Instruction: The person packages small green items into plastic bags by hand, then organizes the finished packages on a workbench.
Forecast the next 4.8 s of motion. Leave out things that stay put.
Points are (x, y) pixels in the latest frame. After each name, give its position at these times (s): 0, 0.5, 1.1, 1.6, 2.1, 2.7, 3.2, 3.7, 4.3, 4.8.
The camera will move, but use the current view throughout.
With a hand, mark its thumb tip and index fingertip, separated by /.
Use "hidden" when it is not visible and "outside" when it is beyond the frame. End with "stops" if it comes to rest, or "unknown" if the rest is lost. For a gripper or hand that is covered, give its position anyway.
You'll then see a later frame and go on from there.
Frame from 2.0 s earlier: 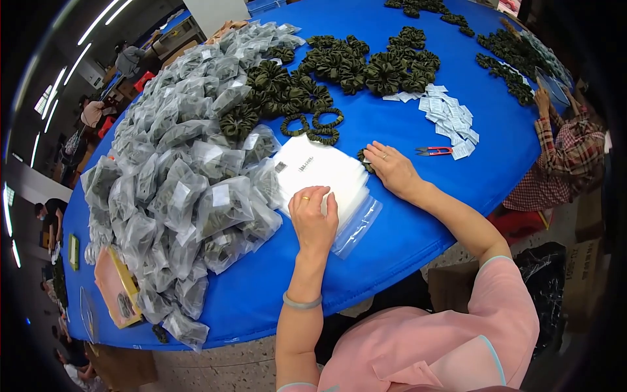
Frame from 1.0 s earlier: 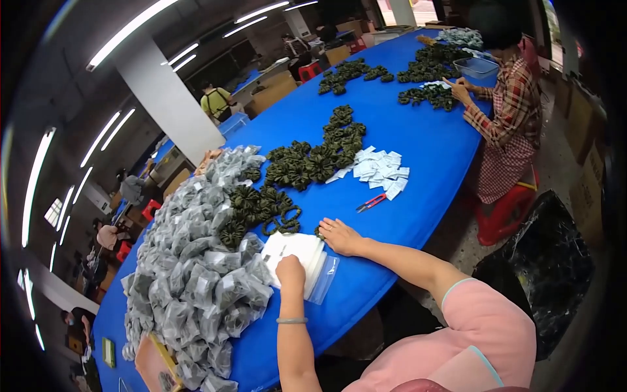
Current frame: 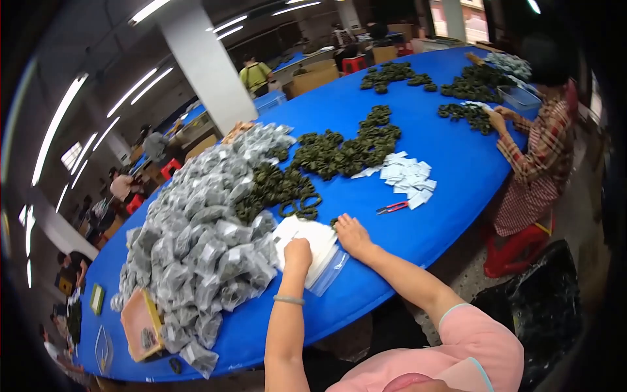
dark green scrunchie bunch with label: (335, 223) (335, 223) (335, 223) (336, 223) (337, 224) (345, 214) (355, 250) (313, 205) (296, 187) (328, 152)
translucent zip bag: (308, 243) (308, 243) (309, 246) (307, 244) (305, 246) (301, 244) (300, 278) (280, 300) (280, 303) (254, 265)
left hand: (304, 249)/(303, 251) (307, 255)/(304, 257) (302, 257)/(300, 259) (301, 250)/(300, 253) (292, 245)/(292, 247) (285, 242)/(285, 242) (301, 281)/(301, 283) (277, 311)/(277, 309) (282, 316)/(280, 311) (261, 278)/(259, 278)
right hand: (340, 231)/(340, 222) (338, 232)/(338, 225) (341, 231)/(338, 225) (343, 228)/(341, 223) (340, 225)/(338, 220) (348, 219)/(344, 214) (362, 254)/(356, 243) (321, 213)/(316, 205) (299, 190)/(295, 178) (334, 155)/(333, 151)

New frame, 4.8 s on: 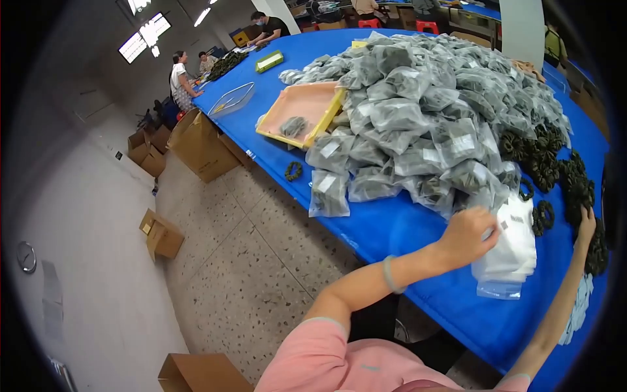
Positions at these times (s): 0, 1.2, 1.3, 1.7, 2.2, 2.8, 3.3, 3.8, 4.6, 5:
dark green scrunchie bunch with label: (582, 201) (527, 336) (530, 335) (547, 278) (536, 218) (567, 264) (518, 357) (506, 342) (496, 340) (497, 344)
translucent zip bag: (487, 208) (558, 200) (552, 212) (514, 259) (505, 258) (500, 306) (511, 317) (514, 304) (520, 292) (524, 297)
second translucent zip bag: (511, 240) (554, 238) (552, 237) (526, 226) (520, 233) (514, 240) stops
left hand: (488, 234)/(489, 235) (555, 198)/(552, 197) (542, 236)/(540, 237) (501, 277)/(502, 277) (495, 270)/(495, 270) (487, 316)/(486, 317) (500, 331)/(500, 328) (496, 327)/(496, 326) (503, 329)/(503, 327) (505, 333)/(506, 331)
right hand: (583, 211)/(583, 206) (525, 346)/(532, 335) (527, 345)/(534, 335) (549, 290)/(551, 283) (538, 218)/(535, 212) (566, 275)/(568, 265) (511, 368)/(525, 356) (493, 363)/(504, 344) (494, 348)/(503, 328) (496, 346)/(507, 330)

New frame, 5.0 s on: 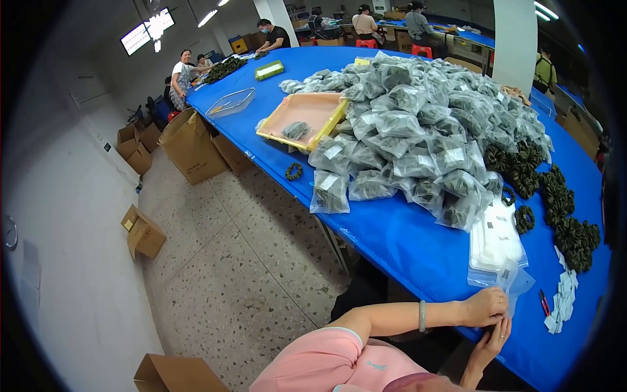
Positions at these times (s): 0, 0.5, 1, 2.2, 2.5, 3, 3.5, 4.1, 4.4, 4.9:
dark green scrunchie bunch with label: (491, 330) (498, 317) (505, 304) (493, 295) (486, 304) (488, 305) (492, 308) (499, 303) (499, 300) (508, 303)
translucent zip bag: (512, 284) (516, 289) (512, 286) (494, 290) (488, 295) (486, 305) (489, 311) (497, 307) (498, 305) (502, 309)
left hand: (498, 316)/(499, 314) (500, 322)/(499, 319) (503, 301)/(500, 280) (490, 311)/(487, 311) (486, 302)/(484, 310) (481, 309)/(481, 316) (480, 315)/(480, 322) (490, 312)/(490, 320) (481, 320)/(476, 322) (476, 325)/(467, 332)
right hand: (490, 333)/(499, 316) (489, 328)/(497, 314) (491, 328)/(502, 311) (484, 311)/(498, 295) (479, 312)/(492, 298) (474, 332)/(489, 315) (487, 332)/(507, 311) (500, 322)/(515, 311) (503, 327)/(513, 317) (480, 336)/(484, 333)

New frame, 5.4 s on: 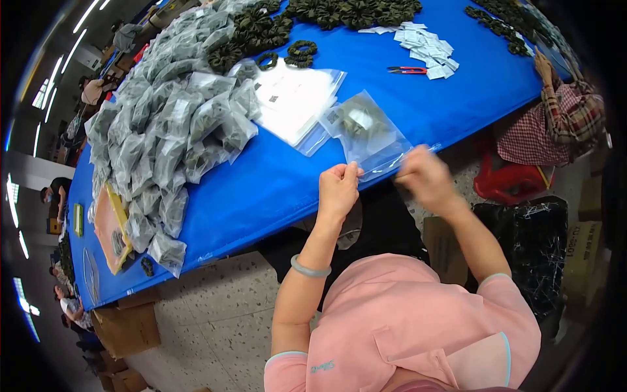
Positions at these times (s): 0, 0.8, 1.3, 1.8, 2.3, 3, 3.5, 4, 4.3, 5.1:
dark green scrunchie bunch with label: (361, 121) (350, 130) (348, 128) (347, 125) (375, 129) (372, 125) (376, 129) (377, 125) (375, 114) hidden
translucent zip bag: (366, 133) (354, 134) (351, 132) (351, 133) (378, 144) (370, 128) (373, 132) (378, 127) (377, 116) hidden
left hand: (358, 163)/(365, 177) (356, 163)/(362, 179) (359, 162)/(362, 179) (358, 165)/(363, 175) (343, 162)/(342, 146) (355, 149)/(355, 153) (351, 144)/(347, 162) (377, 148)/(366, 114) (373, 139)/(364, 97) (310, 81)/(300, 63)
right hand: (412, 175)/(414, 175) (367, 177)/(363, 172) (365, 175)/(361, 175) (386, 164)/(388, 163) (522, 191)/(522, 180) (405, 137)/(402, 141) (400, 131)/(401, 136) (397, 121)/(395, 108) (339, 58)/(335, 54) (386, 33)/(387, 31)

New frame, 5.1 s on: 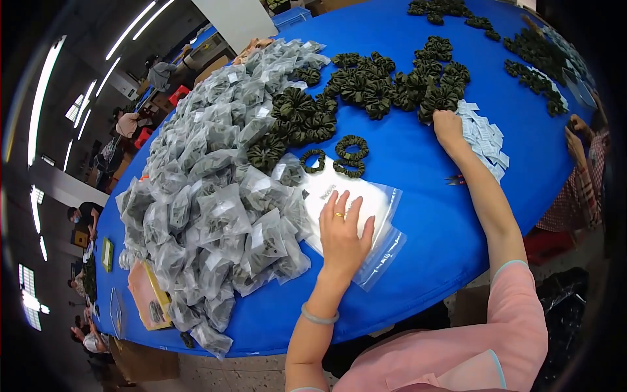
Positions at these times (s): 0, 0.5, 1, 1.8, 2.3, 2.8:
second dark green scrunchie bunch: (441, 110) (348, 150) (383, 125) (433, 235) stops
left hand: (366, 217)/(357, 197) (324, 164)/(313, 154) (327, 133)/(322, 128) (366, 226)/(364, 213) (280, 164)/(264, 136) (366, 222)/(362, 223)
right hand: (437, 121)/(438, 117) (352, 162)/(346, 151) (387, 128)/(381, 125) (438, 256)/(439, 232) stops

